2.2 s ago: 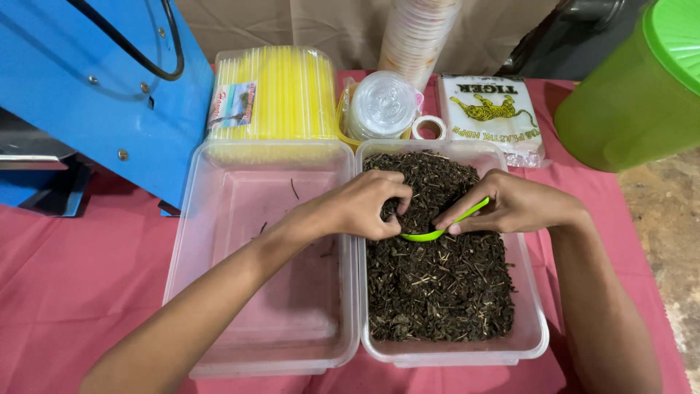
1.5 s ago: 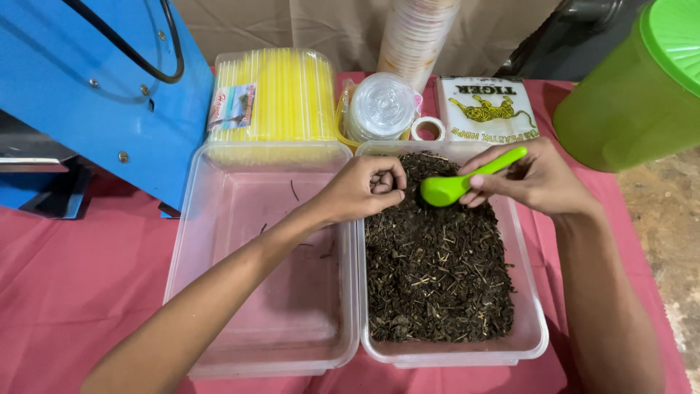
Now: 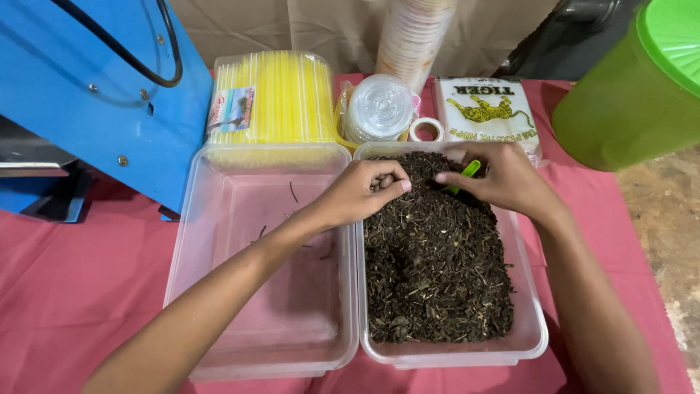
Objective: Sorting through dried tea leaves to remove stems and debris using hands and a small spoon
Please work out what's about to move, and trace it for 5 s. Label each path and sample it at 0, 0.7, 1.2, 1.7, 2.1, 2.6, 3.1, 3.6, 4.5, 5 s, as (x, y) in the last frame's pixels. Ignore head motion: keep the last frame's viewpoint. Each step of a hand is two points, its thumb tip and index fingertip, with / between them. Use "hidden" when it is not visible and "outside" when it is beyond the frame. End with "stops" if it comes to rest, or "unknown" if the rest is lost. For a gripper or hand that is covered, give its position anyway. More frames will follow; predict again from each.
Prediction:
left hand: (404, 185)/(409, 192) (397, 171)/(406, 177) (394, 164)/(402, 177) (405, 185)/(408, 191) (402, 184)/(411, 183) (395, 168)/(399, 180) (401, 178)/(407, 180) (403, 186)/(409, 181) (402, 187)/(402, 180) (406, 189)/(411, 178)
right hand: (438, 180)/(439, 152) (422, 178)/(420, 156) (420, 184)/(417, 181) (426, 175)/(423, 170) (417, 186)/(410, 177) (411, 203)/(409, 195) (425, 175)/(419, 170) (429, 175)/(424, 167) (440, 181)/(445, 178) (428, 180)/(424, 175)

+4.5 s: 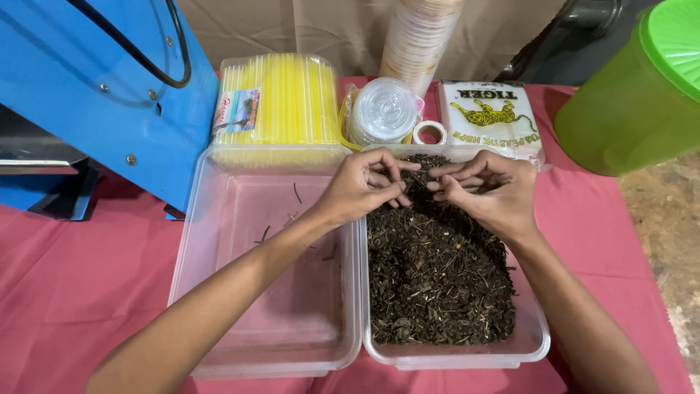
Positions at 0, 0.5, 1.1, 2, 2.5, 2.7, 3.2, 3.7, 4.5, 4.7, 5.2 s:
left hand: (404, 189)/(405, 183) (409, 192)/(414, 181) (408, 183)/(411, 171) (406, 181)/(409, 171) (406, 188)/(410, 175) (407, 187)/(411, 173) (406, 185)/(410, 172) (405, 182)/(407, 173) (406, 186)/(409, 165) (406, 185)/(411, 163) (404, 187)/(408, 170)
right hand: (443, 184)/(447, 181) (431, 183)/(426, 178) (429, 178)/(423, 163) (429, 180)/(423, 165) (429, 182)/(425, 175) (428, 183)/(422, 175) (421, 190)/(417, 183) (418, 203)/(416, 193) (430, 187)/(427, 181) (427, 185)/(421, 177) (418, 192)/(413, 189)

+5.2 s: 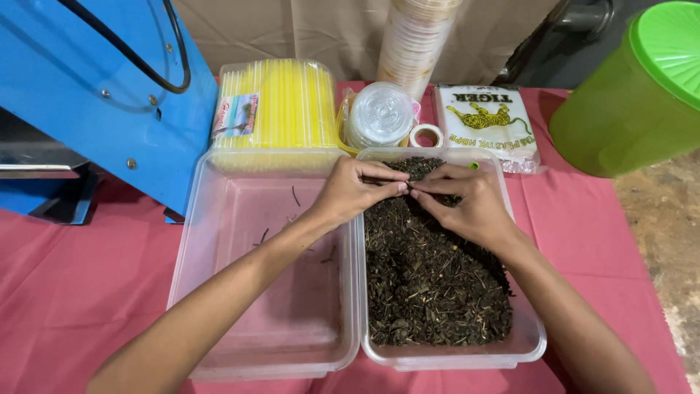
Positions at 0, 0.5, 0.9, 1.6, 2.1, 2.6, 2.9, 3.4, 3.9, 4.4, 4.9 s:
green plastic spoon: (474, 167) (474, 167) (474, 167) (474, 167) (474, 167) (461, 180) (446, 179) (483, 155) (458, 159) (472, 168) (456, 196)
left hand: (401, 188)/(405, 170) (401, 190)/(407, 173) (403, 189)/(409, 174) (406, 185)/(413, 166) (405, 188)/(413, 182) (404, 187)/(409, 187) (404, 185)/(407, 187) (405, 184)/(407, 186) (403, 178)/(405, 175) stops
right hand: (415, 192)/(410, 190) (416, 196)/(410, 190) (416, 192)/(408, 187) (416, 191)/(406, 184) (415, 192)/(410, 183) (456, 182)/(469, 165) (442, 194)/(443, 196) (485, 148)/(491, 150) (467, 154)/(468, 156) (480, 157)/(492, 156) (450, 189)/(453, 169)

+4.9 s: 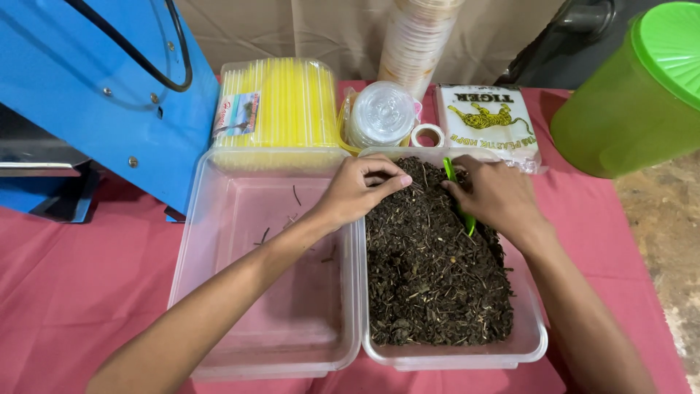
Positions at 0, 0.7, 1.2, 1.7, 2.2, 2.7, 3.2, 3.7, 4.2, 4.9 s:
left hand: (407, 181)/(409, 178) (407, 180)/(411, 177) (408, 183)/(411, 179) (407, 183)/(412, 179) (408, 194)/(414, 182) (410, 180)/(413, 163) (365, 214)/(376, 205) (378, 207)/(374, 202) (370, 205)/(366, 212) (409, 185)/(419, 169)
right hand: (452, 189)/(455, 170) (437, 202)/(430, 193) (445, 184)/(432, 177) (428, 189)/(422, 185) (421, 196)/(420, 192) (414, 192)/(416, 179) (374, 228)/(365, 208) (404, 199)/(401, 184) (385, 226)/(383, 205) (430, 180)/(422, 173)

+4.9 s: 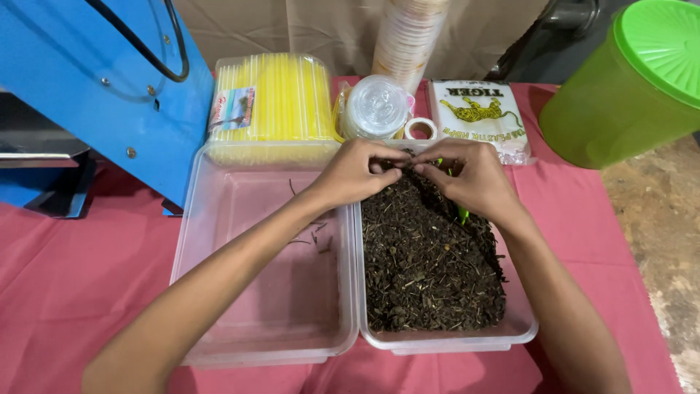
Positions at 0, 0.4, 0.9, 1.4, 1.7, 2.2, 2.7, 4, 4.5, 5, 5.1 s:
green plastic spoon: (462, 209) (462, 209) (462, 209) (462, 209) (462, 209) (462, 209) (462, 209) (472, 152) (466, 169) (467, 168) (465, 159)
left hand: (399, 172)/(408, 157) (408, 172)/(413, 166) (401, 160)/(403, 167) (411, 177)/(412, 176) (407, 179)/(413, 170) (405, 177)/(409, 170) (401, 179)/(403, 173) (404, 180)/(409, 171) stops
right hand: (419, 167)/(411, 160) (421, 172)/(414, 166) (425, 163)/(417, 156) (422, 177)/(419, 165) (424, 175)/(418, 164) (424, 177)/(417, 164) (443, 158)/(457, 152) (473, 152)/(474, 149) (457, 189)/(473, 193) (466, 160)/(469, 156) (467, 147)/(463, 143)

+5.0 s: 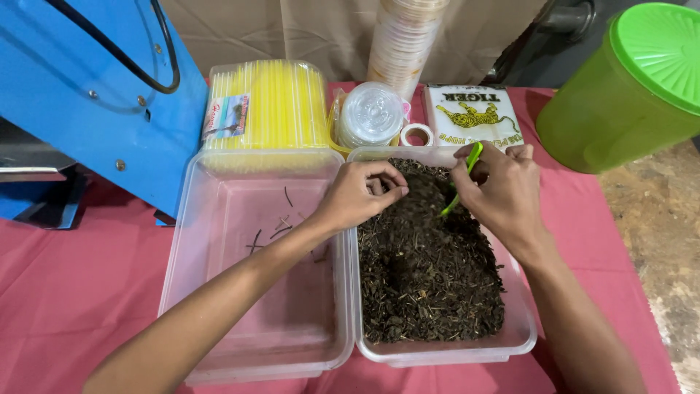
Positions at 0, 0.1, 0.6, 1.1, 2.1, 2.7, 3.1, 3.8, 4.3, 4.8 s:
green plastic spoon: (463, 181) (460, 173) (459, 170) (449, 179) (435, 182) (438, 160) (447, 172) (452, 163) stops
thin tea stem: hidden hidden hidden hidden hidden hidden hidden hidden (416, 186) (388, 151)
left hand: (402, 192)/(406, 185) (401, 191)/(405, 184) (399, 192)/(407, 186) (399, 193)/(407, 185) (393, 179)/(396, 171) (391, 175)/(391, 170) (393, 178)/(395, 171) (391, 180)/(396, 167) (400, 191)/(410, 183) (389, 162)/(398, 155)
right hand: (463, 169)/(466, 165) (463, 157)/(459, 153) (460, 166)/(456, 159) (444, 196)/(447, 187) (430, 182)/(426, 174) (440, 160)/(435, 154) (444, 178)/(440, 172) (429, 200)/(425, 191) (429, 193)/(421, 187) (392, 231)/(386, 189)

